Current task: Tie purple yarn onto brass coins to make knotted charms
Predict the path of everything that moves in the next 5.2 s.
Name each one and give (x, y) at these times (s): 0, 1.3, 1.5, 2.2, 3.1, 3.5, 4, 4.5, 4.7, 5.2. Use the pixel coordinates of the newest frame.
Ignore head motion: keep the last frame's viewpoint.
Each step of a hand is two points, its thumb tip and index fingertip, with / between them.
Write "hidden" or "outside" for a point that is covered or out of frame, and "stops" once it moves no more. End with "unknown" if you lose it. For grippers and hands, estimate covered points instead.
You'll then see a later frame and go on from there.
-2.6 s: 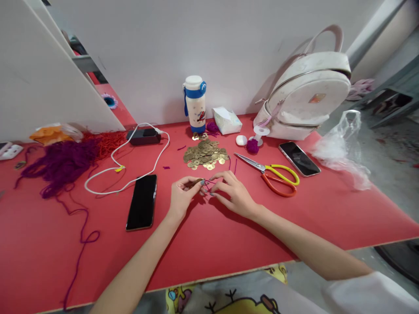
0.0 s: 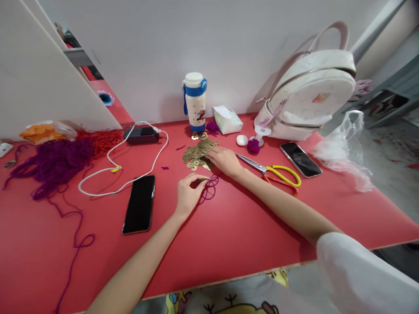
purple yarn strand with tied brass coins: (209, 188) (206, 189) (207, 189) (206, 189) (205, 188) (214, 179) (214, 176) (209, 180) (205, 185) (228, 164)
brass coin: hidden (212, 176) (212, 177) (207, 179) (201, 178) hidden hidden hidden hidden hidden
left hand: (206, 180)/(209, 180) (203, 177)/(206, 176) (204, 177)/(207, 177) (204, 179)/(207, 179) (201, 176)/(203, 171) (202, 178)/(204, 166) (206, 180)/(208, 179) (202, 175)/(202, 173) (202, 174)/(201, 171) (199, 173)/(199, 172)
right hand: (208, 157)/(208, 159) (213, 174)/(208, 175) (213, 175)/(207, 175) (213, 177)/(204, 179) (223, 161)/(222, 164) (296, 111)/(280, 119) (330, 84)/(317, 94) (239, 146)/(247, 135) (210, 184)/(208, 180) (334, 123)/(317, 154)

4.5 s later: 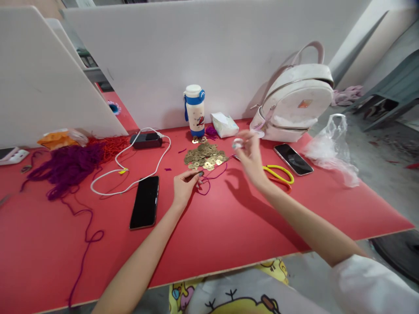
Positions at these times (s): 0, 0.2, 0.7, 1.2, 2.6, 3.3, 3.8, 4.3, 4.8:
purple yarn strand with tied brass coins: (208, 179) (205, 183) (224, 162) (219, 174) (209, 182) stops
left hand: (202, 173)/(202, 172) (201, 173)/(201, 171) (199, 172)/(199, 172) (202, 175)/(202, 171) (209, 179)/(203, 175) (209, 178)/(203, 175) (210, 180)/(204, 176) (208, 178)/(201, 175) (212, 180)/(204, 175)
right hand: (234, 146)/(240, 136) (209, 181)/(207, 178) (302, 122)/(294, 148) (248, 145)/(245, 134) (215, 180)/(212, 183) (214, 178)/(210, 182) (214, 177)/(210, 180) (214, 179)/(206, 179) (211, 178)/(211, 182)

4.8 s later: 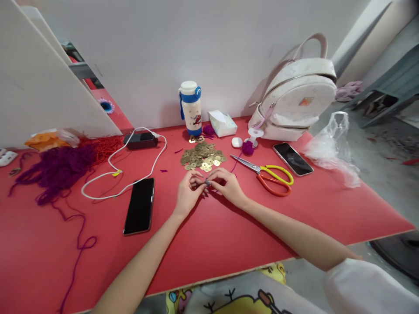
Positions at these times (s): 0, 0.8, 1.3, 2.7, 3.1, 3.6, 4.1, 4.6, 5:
purple yarn strand with tied brass coins: (208, 183) (220, 169) (203, 180) (203, 179) (200, 178) (201, 180) (199, 176) (209, 170) (219, 157)
left hand: (209, 183)/(201, 178) (205, 180)/(199, 177) (203, 180)/(199, 178) (212, 186)/(213, 195) (197, 173)/(204, 184) (195, 173)/(207, 179) (197, 175)/(194, 170) (195, 178)/(196, 173) (195, 179)/(197, 178)
right hand: (208, 181)/(208, 184) (296, 133)/(293, 134) (210, 177)/(208, 183) (203, 166)/(212, 173) (208, 162)/(215, 169) (209, 164)/(216, 171) (210, 168)/(218, 175) (223, 152)/(226, 160) (254, 115)/(261, 128)

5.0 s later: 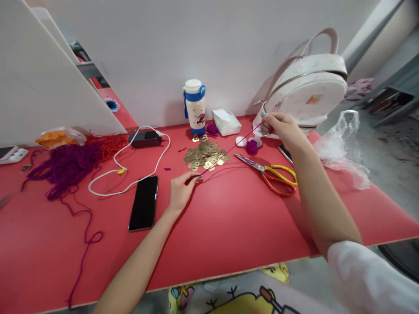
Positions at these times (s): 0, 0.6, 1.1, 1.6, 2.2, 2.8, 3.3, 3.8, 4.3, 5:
purple yarn strand with tied brass coins: (223, 156) (210, 178) stops
brass coin: hidden hidden hidden (212, 164) (211, 171) (209, 173) (211, 171) stops
left hand: (198, 177)/(201, 177) (202, 178)/(206, 180) (207, 179)/(207, 180) stops
right hand: (259, 113)/(266, 127) (216, 156)/(217, 160) (210, 162)/(207, 161) (214, 161)/(212, 162) (213, 167)/(213, 174) (210, 168)/(213, 175) (212, 167)/(210, 169) (211, 163)/(210, 165) (209, 161)/(211, 163) (211, 156)/(208, 157)

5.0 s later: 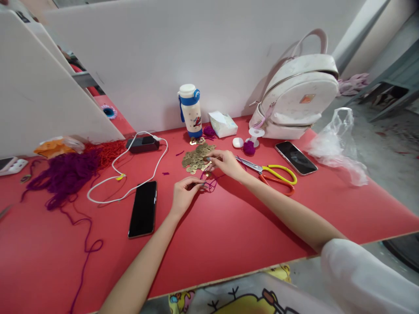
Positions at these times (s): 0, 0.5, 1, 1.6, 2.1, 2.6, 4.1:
right hand: (209, 159)/(206, 160) (215, 167)/(209, 168) (210, 174)/(207, 175) (209, 173)/(205, 174) (210, 174)/(205, 174) (211, 172)/(205, 174) (229, 133)/(230, 138)

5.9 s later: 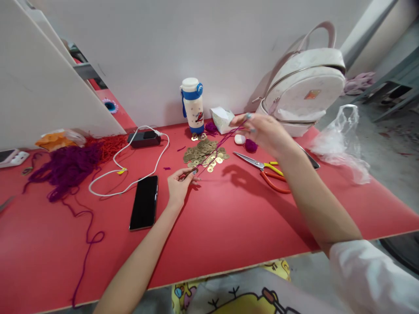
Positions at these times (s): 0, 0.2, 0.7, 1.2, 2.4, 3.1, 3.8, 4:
purple yarn strand with tied brass coins: (209, 159) (214, 157) (214, 161) (204, 175) (201, 174) stops
right hand: (248, 114)/(248, 127) (296, 85)/(303, 108) (266, 111)/(263, 88) (206, 164)/(207, 164) (208, 168)/(202, 171) (205, 170)/(200, 172) (201, 174)/(196, 175) (201, 171)/(198, 174)

